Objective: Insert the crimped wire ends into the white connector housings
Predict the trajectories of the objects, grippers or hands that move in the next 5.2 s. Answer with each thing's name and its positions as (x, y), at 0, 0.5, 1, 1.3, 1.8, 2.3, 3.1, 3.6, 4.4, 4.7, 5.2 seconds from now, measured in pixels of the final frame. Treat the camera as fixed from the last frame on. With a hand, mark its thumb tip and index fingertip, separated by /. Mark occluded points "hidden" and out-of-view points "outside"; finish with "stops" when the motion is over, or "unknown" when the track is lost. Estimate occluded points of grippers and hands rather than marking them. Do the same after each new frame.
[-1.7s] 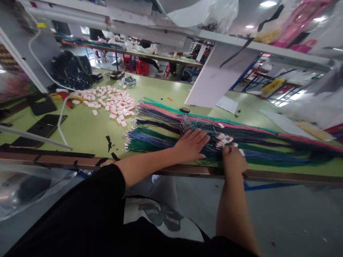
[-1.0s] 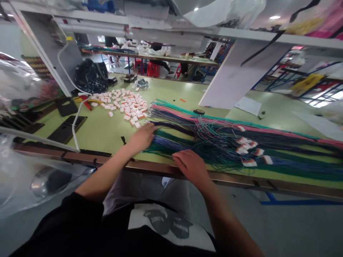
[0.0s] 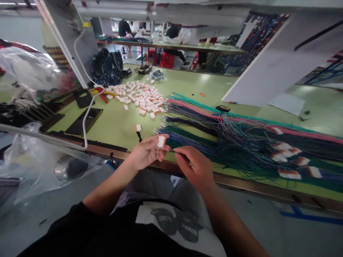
white connector housing: (161, 141) (170, 147) (172, 146) (172, 150) (171, 156) (168, 156) (163, 146) (163, 145) (164, 148) stops
dark green crimped wire: (173, 150) (180, 154) (177, 154) (176, 156) (176, 160) (176, 162) hidden hidden hidden hidden hidden
blue crimped wire: hidden hidden hidden hidden hidden (189, 138) (170, 151) (168, 151) (168, 152) (168, 153) (173, 152)
left hand: (161, 139)/(167, 137) (171, 145)/(175, 140) (175, 147)/(175, 142) (176, 151)/(175, 146) (173, 156)/(173, 152) (171, 157)/(172, 153) (165, 147)/(166, 144) (166, 147)/(166, 143) (168, 149)/(167, 146) (170, 150)/(167, 147) (169, 152)/(169, 147)
right hand: (178, 154)/(171, 153) (184, 155)/(180, 158) (183, 155)/(179, 159) (177, 157)/(174, 163) (178, 154)/(176, 160) (191, 140)/(189, 141) (174, 152)/(172, 156) (173, 151)/(171, 156) (169, 153)/(168, 157) (170, 154)/(169, 160) (179, 147)/(177, 151)

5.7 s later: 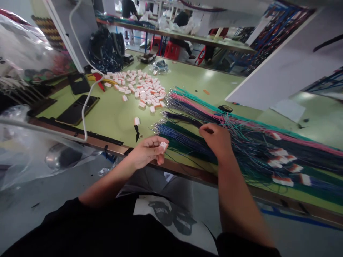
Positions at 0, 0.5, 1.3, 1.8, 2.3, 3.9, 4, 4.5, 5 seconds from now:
white connector housing: (163, 146) (163, 144) (162, 143) (161, 142) (163, 145) (169, 139) stops
green crimped wire: (199, 128) (177, 137) (169, 147) (167, 147) (167, 147) hidden hidden hidden hidden
dark crimped wire: hidden hidden hidden hidden hidden hidden (191, 125) (176, 140) (174, 140)
left hand: (166, 148)/(167, 144) (165, 145)/(165, 139) (164, 145)/(164, 140) (166, 145)/(163, 139) (168, 146)/(164, 141) (172, 140)/(170, 136) stops
right hand: (200, 130)/(198, 132) (182, 137)/(180, 133) (172, 147)/(171, 152) (171, 148)/(170, 152) (169, 148)/(167, 153) unknown

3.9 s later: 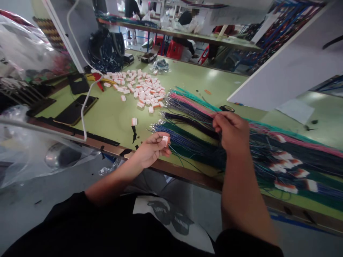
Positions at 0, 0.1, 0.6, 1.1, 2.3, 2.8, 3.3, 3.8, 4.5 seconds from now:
dark crimped wire: hidden (188, 126) (173, 142) (171, 142) hidden hidden hidden hidden hidden
black crimped wire: hidden hidden hidden hidden hidden hidden (197, 118) (203, 108) (173, 138)

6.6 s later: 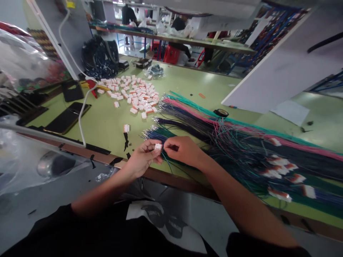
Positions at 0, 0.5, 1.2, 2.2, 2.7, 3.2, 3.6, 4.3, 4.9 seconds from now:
gray crimped wire: hidden hidden (195, 115) (166, 144) (164, 145) (163, 145) (163, 145) (162, 147) hidden

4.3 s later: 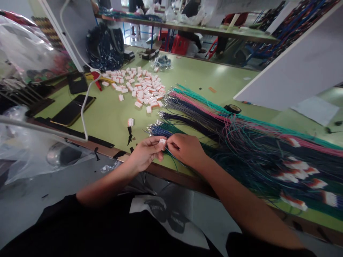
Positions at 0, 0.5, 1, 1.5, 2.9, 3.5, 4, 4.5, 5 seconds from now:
white connector housing: (162, 142) (161, 141) (162, 141) (162, 140) (169, 129) (171, 134) (171, 133) (169, 130) (173, 131)
pink crimped wire: hidden hidden (211, 102) hidden (179, 131) (176, 134) (183, 134) stops
left hand: (168, 143)/(167, 141) (166, 143)/(164, 138) (166, 142)/(165, 138) (165, 142)/(164, 137) (172, 134)/(173, 127) (175, 137)/(175, 132) (177, 136)/(175, 131) (174, 133)/(173, 128) (177, 136)/(175, 128)
right hand: (168, 142)/(168, 147) (207, 107)/(203, 109) (215, 99)/(213, 100) unknown

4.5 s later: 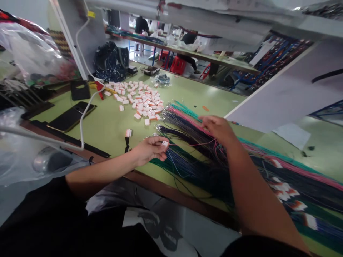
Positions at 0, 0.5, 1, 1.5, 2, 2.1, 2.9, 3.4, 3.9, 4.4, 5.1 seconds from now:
white connector housing: (165, 144) (168, 145) (169, 146) (169, 149) (170, 149) (169, 148) (164, 137) (183, 132) (207, 138) (207, 138) (196, 130)
black tape roll: (224, 128) (224, 128) (224, 128) (224, 128) (224, 128) (224, 128) (224, 128) (224, 128) (224, 128) (224, 128) (225, 120)
teal crimped wire: hidden (177, 141) (177, 146) (174, 149) (175, 148) (174, 148) hidden hidden hidden hidden hidden
left hand: (169, 147)/(168, 142) (173, 151)/(170, 143) (173, 151)/(172, 144) (175, 152)/(173, 146) (172, 152)/(174, 146) (172, 151)/(174, 145) (168, 139)/(169, 133) (188, 141)/(191, 146) (201, 153)/(202, 154) (198, 151)/(197, 150) (191, 143)/(191, 142)

